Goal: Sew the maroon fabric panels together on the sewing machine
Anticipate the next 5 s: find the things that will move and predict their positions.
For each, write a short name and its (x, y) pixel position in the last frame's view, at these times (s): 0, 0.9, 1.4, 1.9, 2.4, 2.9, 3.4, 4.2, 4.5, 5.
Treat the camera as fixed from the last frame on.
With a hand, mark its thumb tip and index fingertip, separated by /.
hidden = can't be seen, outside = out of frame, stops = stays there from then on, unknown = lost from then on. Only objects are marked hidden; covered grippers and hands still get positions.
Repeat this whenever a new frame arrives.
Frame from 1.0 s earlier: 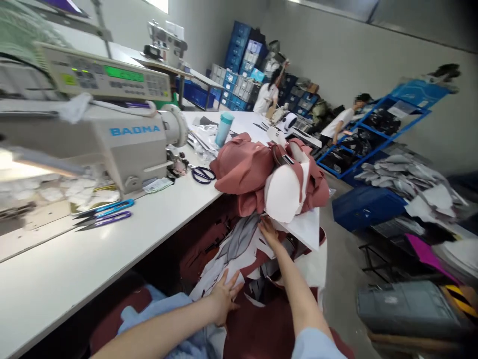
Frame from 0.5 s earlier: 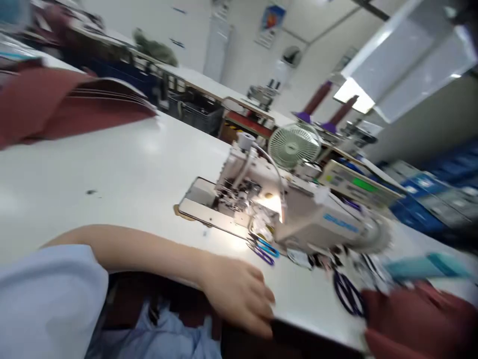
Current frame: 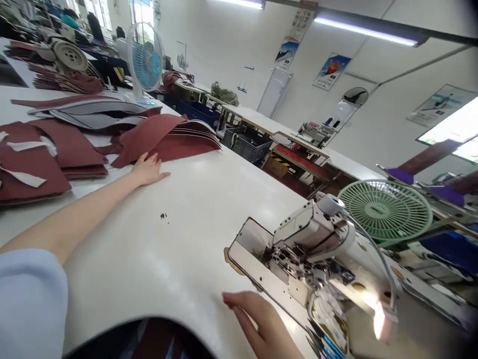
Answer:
curved maroon fabric panel: (143, 138) (231, 241) (244, 231) (254, 222) (252, 226) (256, 220) (254, 218) (257, 215) (257, 216) (256, 209)
grey-backed maroon fabric strip: (69, 143) (65, 138) (163, 180) (237, 222) (241, 229) (247, 225) (242, 221) (247, 221) (246, 221) (251, 220)
left hand: (175, 171)/(167, 162) (100, 155)/(96, 150) (212, 205)/(212, 211) (246, 273)/(252, 266) (245, 275)/(262, 275) (250, 271)/(265, 274) (248, 267)/(263, 267) (253, 268)/(265, 271) (253, 271)/(260, 277) (262, 268)/(265, 272)
right hand: (236, 317)/(223, 303) (223, 287)/(206, 262) unknown

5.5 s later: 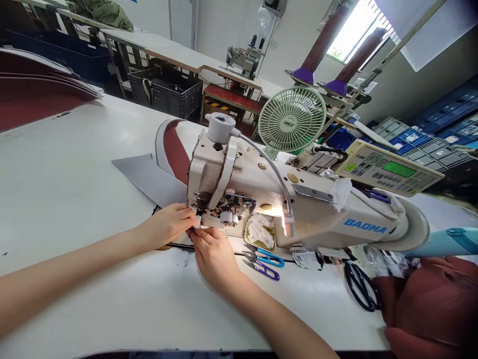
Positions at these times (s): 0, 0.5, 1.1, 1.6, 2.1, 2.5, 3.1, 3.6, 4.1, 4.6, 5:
curved maroon fabric panel: (176, 158) (182, 160) (183, 157) (185, 157) (184, 157) (187, 155) (188, 154) (191, 153) (160, 177) (111, 187) (90, 181)
grey-backed maroon fabric strip: (152, 179) (152, 177) (155, 177) (156, 177) (155, 176) (156, 172) (159, 170) (159, 169) (79, 237) outside (75, 288)
left hand: (190, 222)/(196, 228) (193, 211)/(195, 215) (189, 218)/(195, 223) (191, 217)/(193, 226) (189, 220)/(193, 229) (189, 211)/(195, 222) (191, 211)/(195, 220) (188, 204)/(193, 208) (165, 236)/(166, 241) (148, 251)/(169, 252) (151, 235)/(158, 231)
right hand: (196, 242)/(187, 234) (197, 239)/(190, 229) (197, 238)/(189, 227) (196, 237)/(189, 226) (196, 237)/(189, 231) (197, 236)/(191, 229) (198, 235)/(190, 228) (198, 237)/(191, 229) (171, 261)/(178, 243) (134, 276)/(144, 244) (111, 303)/(120, 306)

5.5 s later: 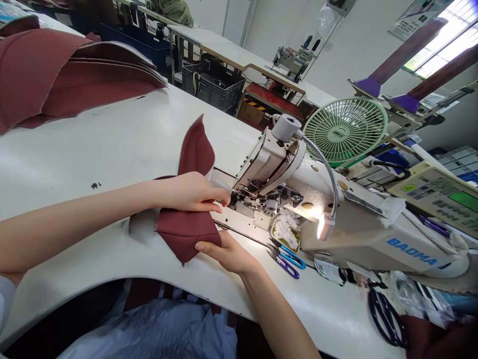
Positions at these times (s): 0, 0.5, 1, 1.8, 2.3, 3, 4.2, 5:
curved maroon fabric panel: (196, 155) (206, 141) (222, 167) (211, 156) (209, 150) (211, 156) (211, 158) (213, 149)
grey-backed maroon fabric strip: (178, 229) (167, 143) (192, 170) (180, 165) (178, 165) (182, 173) (183, 173) (188, 169)
small white fabric tab: hidden hidden hidden (274, 230) (228, 218) (229, 213) (230, 217) (231, 207)
left hand: (220, 207)/(221, 206) (226, 204)/(231, 211) (207, 225)/(228, 219) (214, 189)/(212, 191) (213, 190)/(212, 194) (205, 210)/(220, 214) (205, 220)/(223, 224) (217, 209)/(232, 205)
right hand: (196, 245)/(184, 247) (212, 215)/(204, 220) (209, 248)/(208, 232) (274, 236)/(270, 239) (235, 224)/(223, 222) (224, 225)/(221, 219) (238, 230)/(225, 227) (235, 219)/(228, 208)

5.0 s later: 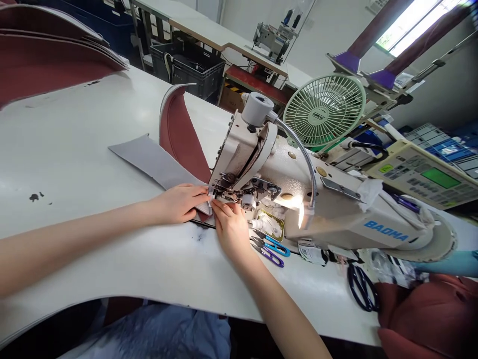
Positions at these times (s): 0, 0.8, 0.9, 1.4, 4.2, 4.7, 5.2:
curved maroon fabric panel: (183, 140) (191, 141) (193, 144) (189, 143) hidden hidden hidden
grey-backed maroon fabric strip: (155, 165) (163, 164) (165, 165) (164, 168) hidden hidden hidden
large sewn maroon fabric cover: hidden hidden hidden hidden outside (303, 282) (132, 200)
left hand: (194, 206)/(211, 200) (199, 221)/(210, 210) (201, 221)/(208, 215) (204, 213)/(205, 216) unknown
right hand: (215, 214)/(207, 204) (221, 214)/(213, 206) (221, 214)/(213, 209) (215, 220)/(208, 211) outside unknown

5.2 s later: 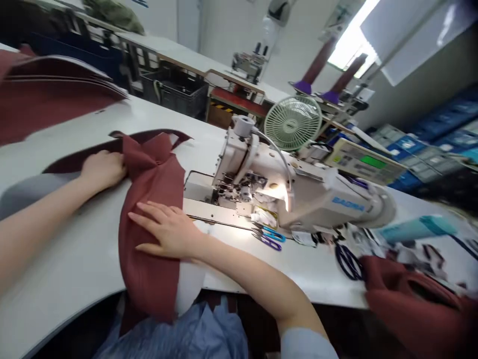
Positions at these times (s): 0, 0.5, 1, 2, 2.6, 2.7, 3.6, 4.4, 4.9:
large sewn maroon fabric cover: (149, 204) (111, 235) (120, 244) (141, 240) (153, 240) (156, 239) (159, 238) (162, 235) (159, 233)
left hand: (139, 163)/(134, 160) (178, 178)/(193, 173) (184, 192)/(192, 182) (184, 210)/(204, 206) (198, 208)/(214, 203) (199, 208)/(214, 204) (201, 210)/(208, 213) (207, 203)/(209, 209) (208, 199)/(205, 206)
right hand: (133, 250)/(133, 215) (103, 265)/(123, 221) (186, 219)/(180, 209) (193, 237)/(187, 221) (207, 230)/(199, 218) (208, 231)/(201, 218) (212, 232)/(207, 227) (213, 231)/(208, 223) (209, 226)/(204, 213)

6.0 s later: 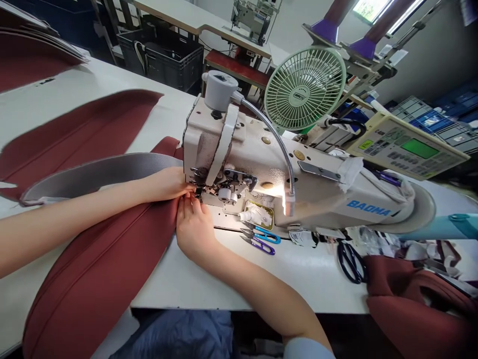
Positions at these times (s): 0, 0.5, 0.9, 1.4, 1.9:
large sewn maroon fabric cover: (112, 234) (128, 225) (114, 235) (98, 254) (87, 267)
small white fabric tab: hidden hidden hidden (247, 216) (209, 232)
left hand: (192, 182)/(191, 187) (194, 184)/(195, 188) (193, 190)/(196, 195) (159, 216)/(171, 228) (166, 221)/(182, 219)
right hand: (181, 216)/(183, 197) (249, 218)/(240, 212) (266, 219)/(262, 222) (259, 221)/(256, 218) (219, 229)/(220, 236)

